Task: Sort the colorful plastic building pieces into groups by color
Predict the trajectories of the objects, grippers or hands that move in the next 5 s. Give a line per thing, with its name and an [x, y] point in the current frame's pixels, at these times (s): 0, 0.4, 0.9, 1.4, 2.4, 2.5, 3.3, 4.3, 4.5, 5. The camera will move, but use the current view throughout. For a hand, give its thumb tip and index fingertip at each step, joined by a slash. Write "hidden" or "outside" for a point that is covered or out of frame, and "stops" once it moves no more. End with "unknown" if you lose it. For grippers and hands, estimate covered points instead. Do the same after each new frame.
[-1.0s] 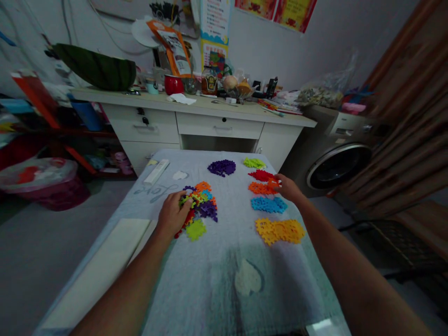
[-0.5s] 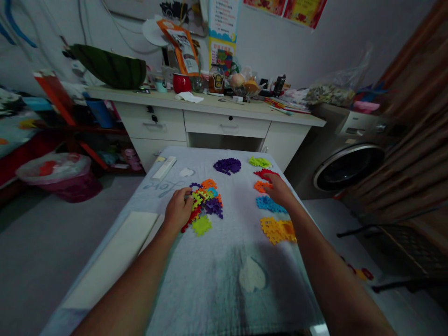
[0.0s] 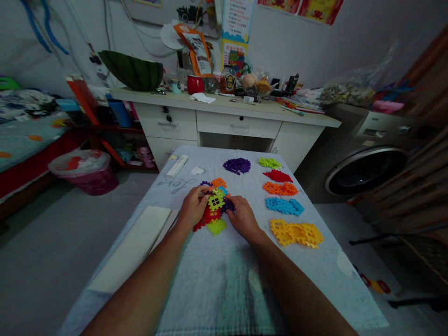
purple plastic building piece: [228, 203] [234, 200] [240, 201] [239, 192] hidden hidden hidden hidden hidden hidden
orange plastic building piece: [219, 183] [219, 183] [219, 183] [219, 183] [219, 183] [219, 183] [224, 181] [257, 174] [275, 176] [277, 188]
right hand: [228, 211]/[225, 199] [236, 205]/[233, 193] [239, 208]/[239, 197] [246, 197]/[242, 191] unknown

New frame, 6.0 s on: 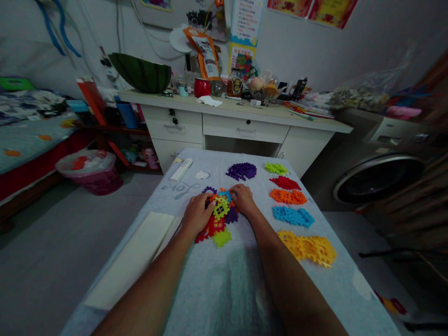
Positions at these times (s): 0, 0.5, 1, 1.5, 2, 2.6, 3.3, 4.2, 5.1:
orange plastic building piece: [224, 190] [236, 188] [271, 186] [293, 195] hidden hidden hidden hidden hidden
blue plastic building piece: [226, 196] [226, 196] [226, 196] [226, 196] [226, 196] [228, 198] [252, 188] [301, 217] [296, 215]
right hand: [232, 196]/[228, 193] [240, 192]/[238, 190] [279, 187]/[275, 185] [299, 196]/[295, 195] [295, 189]/[294, 190] [233, 203]/[229, 194] [257, 194]/[254, 190] [299, 223]/[299, 221] [294, 221]/[292, 208]

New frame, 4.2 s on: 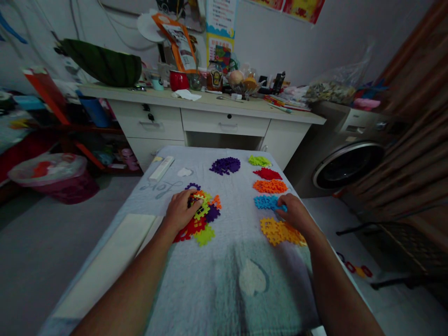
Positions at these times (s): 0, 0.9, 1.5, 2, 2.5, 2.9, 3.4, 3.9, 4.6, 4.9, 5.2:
blue plastic building piece: [279, 203] [277, 203] [270, 199] hidden hidden hidden hidden hidden hidden hidden hidden
orange plastic building piece: [217, 201] [217, 201] [217, 201] [217, 201] [217, 205] [219, 206] [236, 191] [278, 182] hidden hidden hidden
right hand: [279, 209]/[279, 208] [274, 208]/[273, 197] [266, 202]/[263, 193] [227, 211]/[214, 198] [224, 213]/[213, 201] [221, 214]/[221, 202] [239, 199]/[239, 187] [280, 186]/[279, 178] [229, 207]/[226, 194] [211, 224]/[209, 208] [218, 207]/[216, 210]

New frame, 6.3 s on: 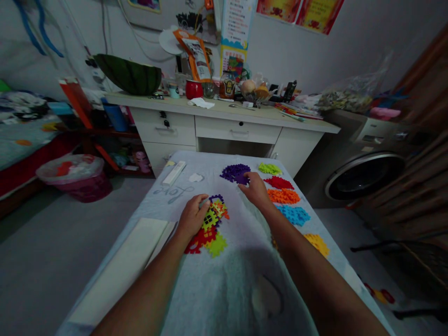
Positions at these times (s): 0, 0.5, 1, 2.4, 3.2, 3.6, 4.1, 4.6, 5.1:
purple plastic building piece: [243, 179] [236, 168] hidden hidden hidden hidden hidden hidden hidden
purple open-frame building piece: [216, 199] [216, 199] [216, 199] [230, 192] [236, 184] [235, 187] [235, 188] [234, 188] [231, 183]
red plastic building piece: [193, 247] [193, 247] [193, 247] hidden hidden [200, 238] [200, 234] [199, 231] [198, 228]
lime green solid square piece: [216, 245] [216, 245] [216, 245] [216, 245] [230, 223] stops
left hand: [208, 202]/[209, 197] [209, 202]/[209, 197] [206, 200]/[206, 195] [206, 258]/[212, 206] [228, 234]/[220, 195] [198, 256]/[205, 208] [198, 248]/[208, 207] [212, 211]/[208, 198] [200, 201]/[204, 199]
right hand: [240, 185]/[242, 177] [239, 169]/[239, 166] [228, 192]/[223, 186] [230, 198]/[231, 187] [234, 189]/[237, 184] [233, 191]/[236, 186] [233, 192]/[235, 187] [233, 193]/[235, 188] [232, 188]/[232, 180]

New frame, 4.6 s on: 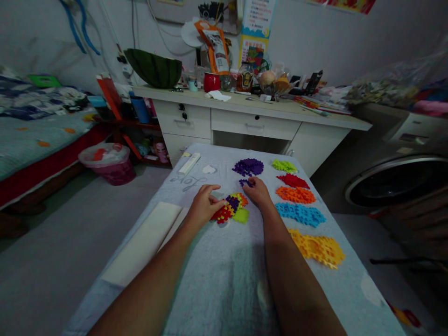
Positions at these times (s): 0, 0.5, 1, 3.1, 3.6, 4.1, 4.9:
purple open-frame building piece: [246, 182] [243, 177] [237, 166] hidden hidden hidden hidden
red plastic building piece: [210, 219] [210, 216] [210, 216] hidden [302, 178] [301, 181] hidden
left hand: [224, 201]/[221, 189] [212, 191]/[216, 190] stops
right hand: [245, 186]/[247, 182] [244, 182]/[244, 174] [239, 168]/[237, 164] unknown

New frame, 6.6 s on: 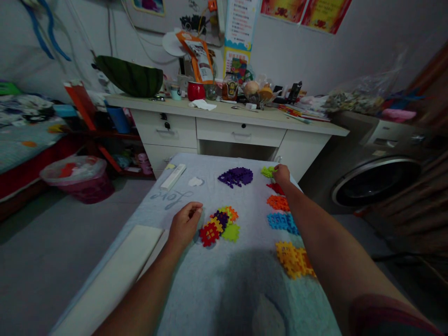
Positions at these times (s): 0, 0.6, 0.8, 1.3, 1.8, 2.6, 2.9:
red plastic building piece: [209, 234] [209, 234] [209, 234] [216, 223] [250, 197] [268, 183] [283, 183]
right hand: [276, 173]/[273, 170] [237, 201]/[233, 196] [218, 244]/[207, 217] [216, 235]/[211, 215] [251, 196]/[253, 203] [267, 188]/[265, 180] [286, 187]/[284, 180]

